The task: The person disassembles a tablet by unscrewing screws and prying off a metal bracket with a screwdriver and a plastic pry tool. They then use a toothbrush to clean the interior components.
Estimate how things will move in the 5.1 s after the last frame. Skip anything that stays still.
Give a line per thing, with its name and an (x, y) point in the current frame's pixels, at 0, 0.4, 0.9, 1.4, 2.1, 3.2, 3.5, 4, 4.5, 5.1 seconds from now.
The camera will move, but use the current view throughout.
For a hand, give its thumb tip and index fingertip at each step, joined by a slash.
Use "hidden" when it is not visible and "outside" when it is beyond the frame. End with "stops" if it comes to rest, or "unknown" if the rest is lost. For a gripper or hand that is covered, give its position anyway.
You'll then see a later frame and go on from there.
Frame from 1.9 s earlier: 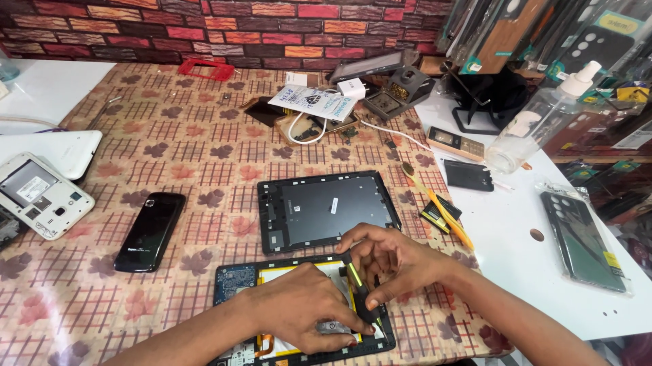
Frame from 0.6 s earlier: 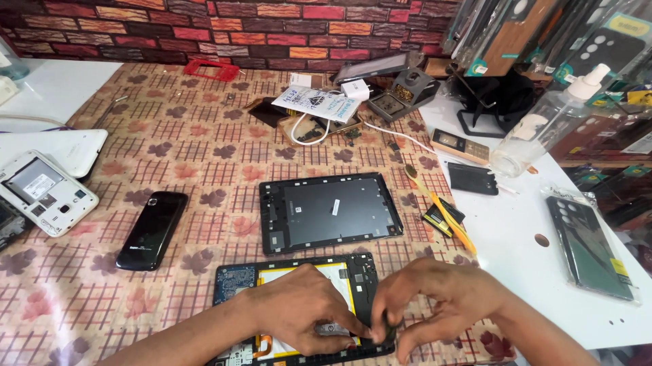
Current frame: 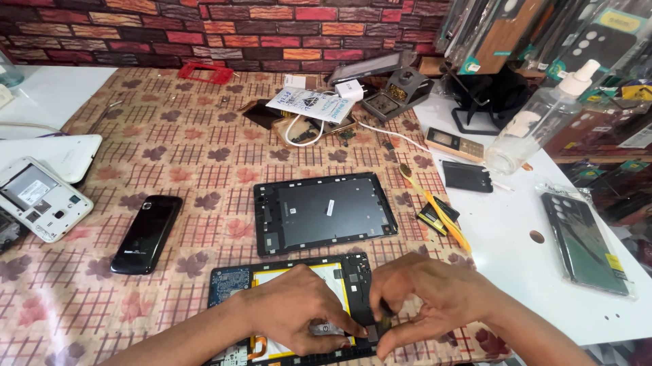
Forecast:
black and green precision screwdriver: (384, 319) (390, 316) (391, 310) (380, 305) (345, 202) (296, 203) (324, 201) (373, 230) (357, 251) (355, 252)
left hand: (337, 347)/(355, 342) (337, 347)/(357, 341) (337, 346)/(359, 340) (337, 345)/(357, 340) (341, 342)/(362, 333) (342, 347)/(364, 335) (341, 344)/(352, 328) (340, 315)/(340, 309) (334, 309)/(338, 301) (335, 309)/(339, 302)
right hand: (381, 352)/(398, 305) (379, 352)/(399, 300) (386, 340)/(384, 280) (387, 338)/(382, 271) (351, 208)/(363, 162) (298, 205)/(314, 170) (326, 197)/(342, 161) (371, 233)/(371, 187) (357, 258)/(356, 207) (356, 259)/(353, 209)

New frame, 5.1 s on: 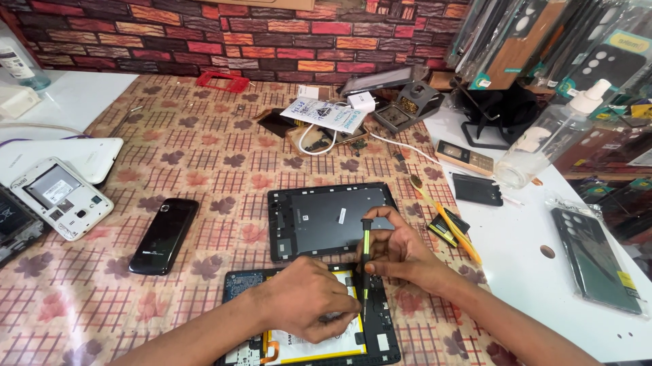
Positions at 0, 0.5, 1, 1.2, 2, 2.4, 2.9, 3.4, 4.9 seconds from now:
black and green precision screwdriver: (366, 263) (366, 265) (364, 268) (364, 271) (377, 303) (381, 293) (377, 298) (344, 208) (380, 212)
left hand: (346, 319)/(349, 312) (345, 320)/(346, 315) (346, 319)/(348, 314) (345, 320)/(349, 314) (343, 320)/(345, 315) (343, 319)/(342, 314) (340, 317)/(334, 311) (349, 350)/(359, 334) (354, 327)/(362, 312)
right hand: (367, 270)/(364, 220) (369, 276)/(366, 221) (369, 277)/(363, 223) (367, 281)/(361, 228) (368, 324)/(380, 282) (371, 305)/(397, 269) (386, 313)/(390, 282) (344, 194)/(354, 166) (380, 198)/(389, 168)

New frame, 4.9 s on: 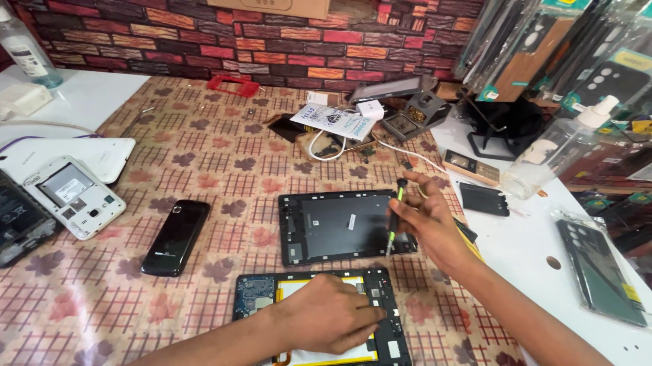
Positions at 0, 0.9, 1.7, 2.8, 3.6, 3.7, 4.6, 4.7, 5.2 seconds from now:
black and green precision screwdriver: (394, 219) (392, 250) (392, 250) (409, 278) (410, 270) (420, 283) (411, 262) (404, 261) (431, 224)
left hand: (369, 332)/(377, 317) (362, 313)/(374, 299) (361, 314)/(374, 299) (370, 328)/(387, 306) (371, 323)/(374, 313) (370, 330)/(373, 321) (328, 230)/(338, 219) (324, 224)/(335, 213) (347, 261)/(361, 245)
right hand: (396, 205)/(404, 175) (385, 245)/(387, 213) (386, 245)/(387, 210) (409, 293)/(422, 255) (416, 276)/(428, 250) (430, 289)/(439, 270) (397, 275)/(420, 231) (408, 273)/(417, 239) (429, 215)/(454, 185)

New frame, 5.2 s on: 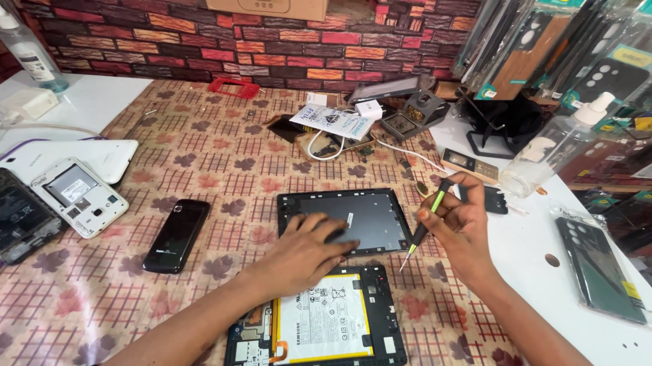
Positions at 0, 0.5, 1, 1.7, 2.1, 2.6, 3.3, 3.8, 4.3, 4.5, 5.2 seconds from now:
black and green precision screwdriver: (425, 223) (420, 226) (397, 242) (394, 243) (399, 236) (387, 245) stops
left hand: (342, 259)/(356, 244) (311, 255)/(320, 249) (316, 253)/(322, 246) (313, 257)/(317, 256) (314, 257)/(313, 255) (312, 256)/(323, 255) (272, 209)/(261, 196) (303, 217)/(296, 208) (351, 283)/(353, 272) stops
right hand: (423, 213)/(448, 184) (413, 217)/(437, 185) (389, 233)/(405, 201) (387, 233)/(399, 199) (394, 230)/(415, 195) (384, 248)/(411, 216) (383, 247)/(409, 205) (383, 250)/(406, 210) (383, 254)/(405, 211) (382, 253)/(405, 209) (393, 248)/(402, 219)

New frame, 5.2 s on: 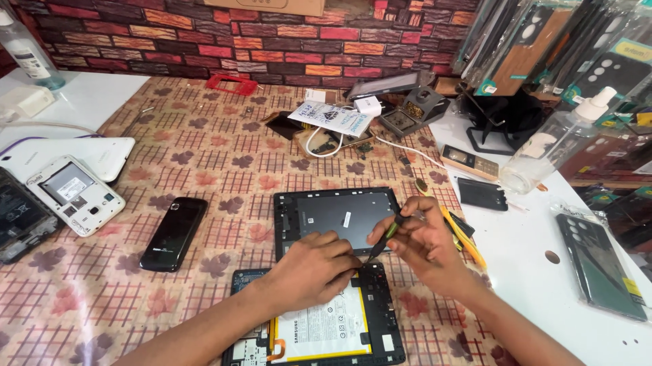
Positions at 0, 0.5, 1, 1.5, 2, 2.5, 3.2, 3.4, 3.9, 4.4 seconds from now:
black and green precision screwdriver: (383, 240) (383, 239) (384, 237) (387, 235) (385, 237) (384, 237) (400, 230) (397, 242) (397, 262) (391, 267)
left hand: (349, 277)/(353, 268) (348, 277)/(353, 268) (349, 275)/(354, 268) (349, 276)/(353, 267) (349, 275)/(354, 267) (349, 274)/(352, 266) (347, 260)/(346, 257) (335, 240)/(335, 238) (327, 236)/(323, 231) (343, 255)/(346, 245)
right hand: (391, 244)/(400, 215) (390, 244)/(401, 215) (390, 245)/(400, 214) (391, 245)/(404, 212) (388, 251)/(404, 217) (388, 246)/(403, 208) (402, 242)/(419, 200) (393, 256)/(410, 212) (393, 279)/(401, 235) (389, 281)/(397, 238)

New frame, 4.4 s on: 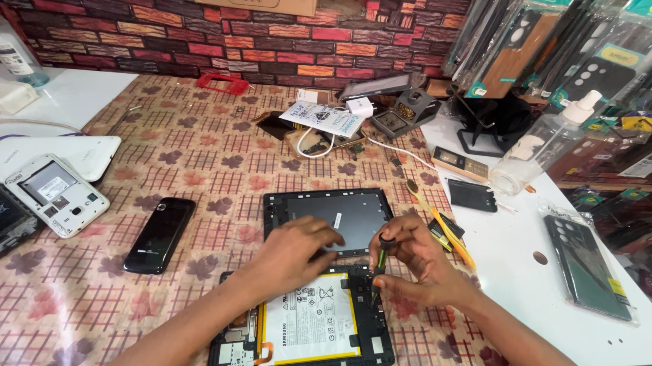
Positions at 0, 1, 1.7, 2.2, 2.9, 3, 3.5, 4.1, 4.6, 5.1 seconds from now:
left hand: (332, 257)/(336, 246) (359, 318)/(360, 298) (358, 315)/(365, 301) (360, 309)/(361, 294) (357, 313)/(362, 297) (359, 315)/(361, 297) (341, 262)/(339, 262) (315, 240)/(318, 237) (338, 260)/(343, 247) (356, 303)/(365, 290)
right hand: (378, 283)/(386, 240) (391, 287)/(395, 260) (392, 284)/(391, 250) (388, 285)/(385, 257) (391, 269)/(404, 230) (388, 271)/(401, 234) (389, 285)/(399, 249) (386, 283)/(400, 247) (387, 280)/(400, 244) (389, 286)/(399, 252)

